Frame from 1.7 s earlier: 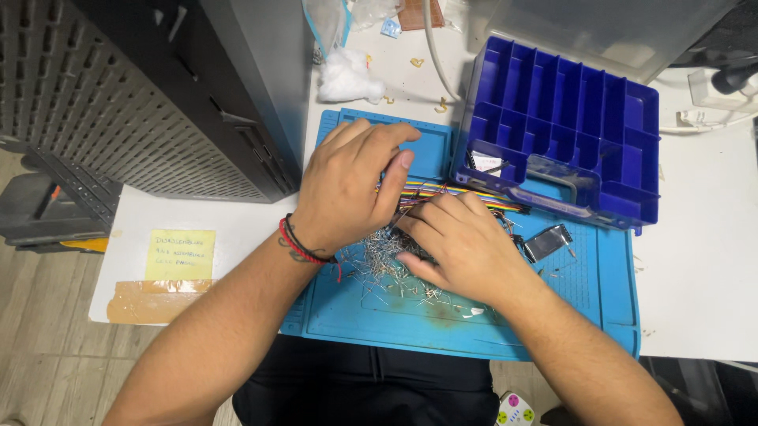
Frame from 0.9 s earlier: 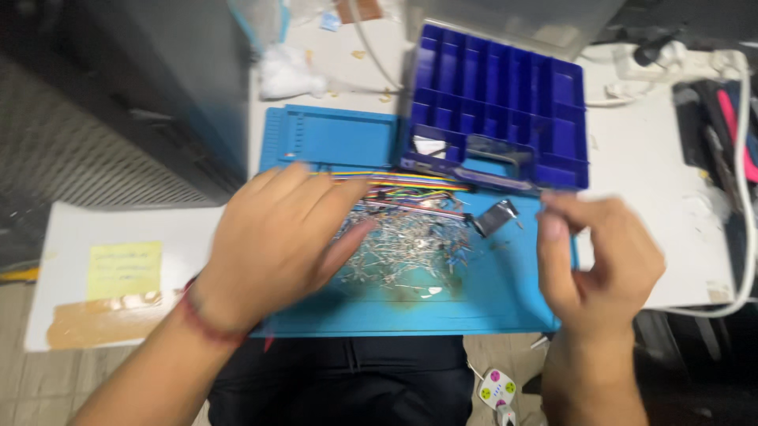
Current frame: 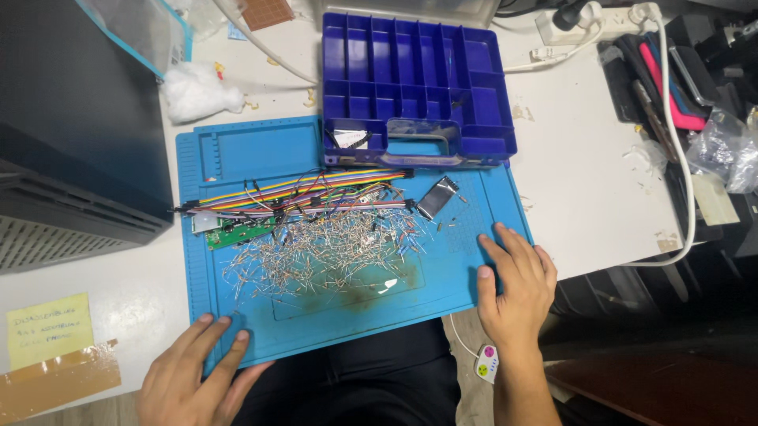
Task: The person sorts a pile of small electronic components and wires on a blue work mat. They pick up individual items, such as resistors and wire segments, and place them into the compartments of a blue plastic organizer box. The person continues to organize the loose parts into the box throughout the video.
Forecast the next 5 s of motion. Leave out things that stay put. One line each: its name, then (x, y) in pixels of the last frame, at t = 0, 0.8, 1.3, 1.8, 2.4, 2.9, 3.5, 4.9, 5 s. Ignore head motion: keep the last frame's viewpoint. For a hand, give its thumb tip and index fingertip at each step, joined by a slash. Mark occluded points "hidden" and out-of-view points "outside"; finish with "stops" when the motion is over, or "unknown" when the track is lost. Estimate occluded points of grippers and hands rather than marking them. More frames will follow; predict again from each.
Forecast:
small resistor with wire leads: hidden hidden hidden hidden (320, 218) (322, 214) (324, 215) (334, 209) (332, 210)
left hand: (273, 361)/(245, 337) (306, 310)/(288, 282) (318, 252)/(311, 235) (309, 238)/(301, 232) (315, 218)/(312, 214) (314, 217)/(316, 206) (316, 219)/(321, 208) (324, 221)/(327, 197) (322, 215)/(326, 203)
right hand: (486, 265)/(479, 240) (364, 267)/(365, 255) (340, 246)/(338, 225) (328, 244)/(334, 229) (320, 232)/(323, 213) (320, 226)/(324, 210) (323, 216)/(324, 211) (341, 205)/(343, 202) (339, 208)/(338, 206)

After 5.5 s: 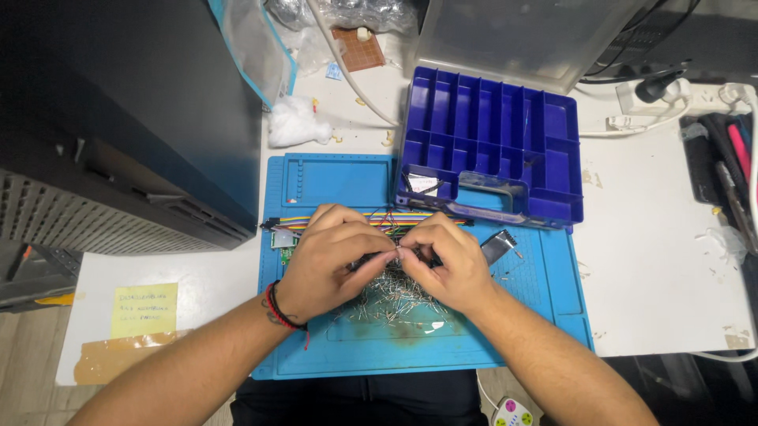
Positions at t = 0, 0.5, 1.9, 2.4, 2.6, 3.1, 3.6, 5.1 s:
small resistor with wire leads: (397, 250) (396, 260) (398, 262) (398, 264) (398, 268) (396, 271) (399, 269) hidden
left hand: (392, 254)/(396, 250) (386, 259)/(394, 259) (388, 262)/(393, 259) (387, 263)/(392, 262) (390, 264)/(393, 264) (390, 271)/(392, 267) (390, 268)/(394, 265) (378, 248)/(376, 244)
right hand: (400, 248)/(403, 244) (399, 259)/(400, 259) (402, 257)/(406, 258) (400, 262)/(405, 262) (396, 270)/(404, 266) (395, 270)/(402, 268) (401, 266)/(407, 266) (527, 165)/(564, 122)

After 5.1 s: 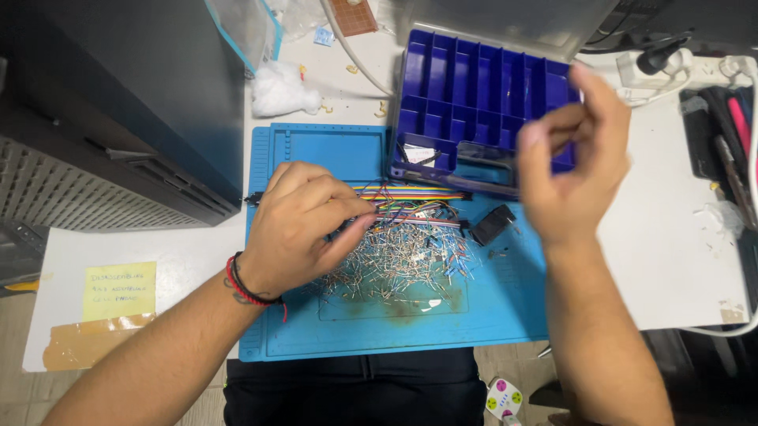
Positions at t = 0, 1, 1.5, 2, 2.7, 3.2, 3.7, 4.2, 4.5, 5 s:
left hand: (373, 217)/(370, 213) (368, 248)/(358, 252) (378, 234)/(364, 240) (387, 234)/(388, 233) (391, 237)/(388, 233) (386, 234)/(388, 232) (390, 235)/(386, 233) (389, 237)/(388, 230) (386, 233)/(390, 227) (384, 229)/(391, 223)
right hand: (534, 124)/(578, 72) (422, 199)/(425, 191) (420, 205)/(422, 199) (392, 243)/(405, 230) (401, 238)/(406, 238) (399, 238)/(412, 231) (399, 236)/(408, 238) (395, 231)/(401, 229) (392, 224)/(395, 222) (395, 226)/(397, 214)

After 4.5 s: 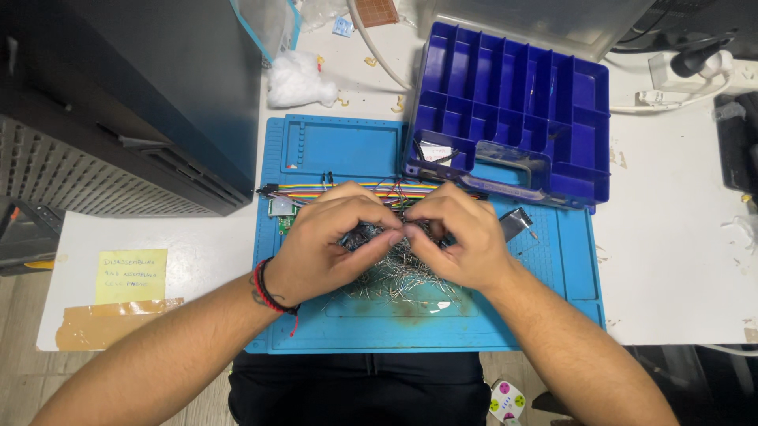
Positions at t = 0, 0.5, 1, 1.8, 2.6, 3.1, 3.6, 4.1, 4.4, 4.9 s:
small resistor with wire leads: (404, 226) (410, 223) (407, 236) (411, 234) (409, 234) (412, 227) (492, 137) (541, 94) (586, 86) hidden
left hand: (399, 233)/(403, 227) (396, 228)/(404, 223) (400, 233)/(406, 231) (398, 233)/(406, 230) (397, 230)/(404, 227) (389, 219)/(399, 219) (391, 216)/(394, 197) (401, 227)/(396, 216) stops
right hand: (404, 223)/(407, 221) (408, 226)/(411, 213) (404, 236)/(413, 234) (408, 232)/(415, 232) (407, 233)/(414, 234) (413, 225)/(416, 229) (511, 143)/(508, 150) (554, 107)/(555, 106) (601, 101)/(598, 105) (603, 108)/(619, 70)

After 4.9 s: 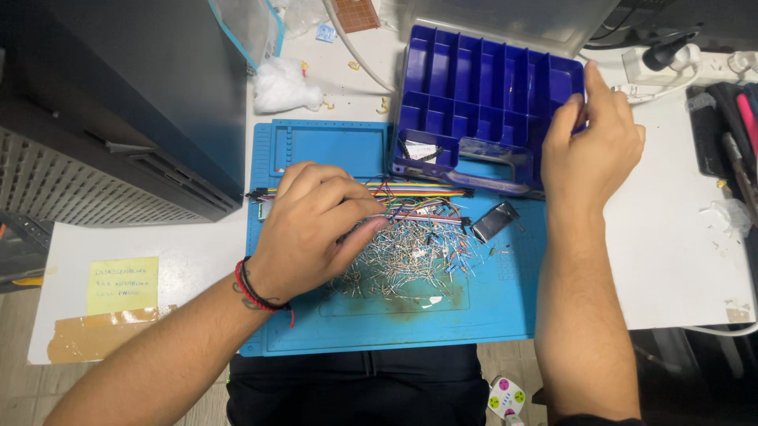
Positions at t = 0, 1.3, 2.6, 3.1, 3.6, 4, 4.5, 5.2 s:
small resistor with wire leads: hidden hidden (401, 218) (394, 226) (395, 228) (391, 233) (390, 230) (396, 224)
left hand: (385, 221)/(379, 214) (389, 227)/(381, 229) (379, 216)/(381, 212) (390, 228)/(387, 222) (392, 233)/(390, 226) (391, 235)/(390, 232) (383, 227)/(384, 228) (383, 228)/(388, 222)
right hand: (577, 102)/(589, 65) (409, 232)/(408, 213) (410, 221)/(420, 218) (396, 224)/(404, 222) (395, 225)/(402, 221) (386, 229)/(391, 230) (388, 230)/(396, 218) (401, 223)/(402, 222)

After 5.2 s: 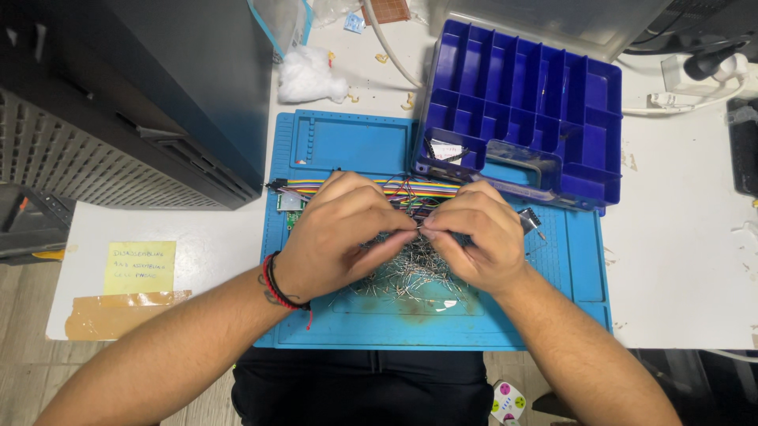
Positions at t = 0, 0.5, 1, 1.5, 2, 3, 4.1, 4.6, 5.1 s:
small resistor with wire leads: (420, 227) (415, 227) (416, 227) (419, 230) (420, 223) (558, 96) hidden hidden hidden
left hand: (407, 230)/(413, 225) (403, 223)/(406, 220) (406, 222)/(410, 221) (407, 227)/(417, 223) (406, 225)/(413, 220) (411, 224)/(408, 211) (400, 243)/(413, 221) (406, 222)/(400, 219) (419, 235)/(418, 219)
right hand: (425, 226)/(426, 225) (422, 224)/(419, 226) (419, 227)/(417, 226) (420, 228)/(421, 231) (426, 224)/(427, 226) (582, 116)/(581, 121) (429, 232)/(433, 232) (414, 240)/(424, 213) (423, 221)/(428, 217)

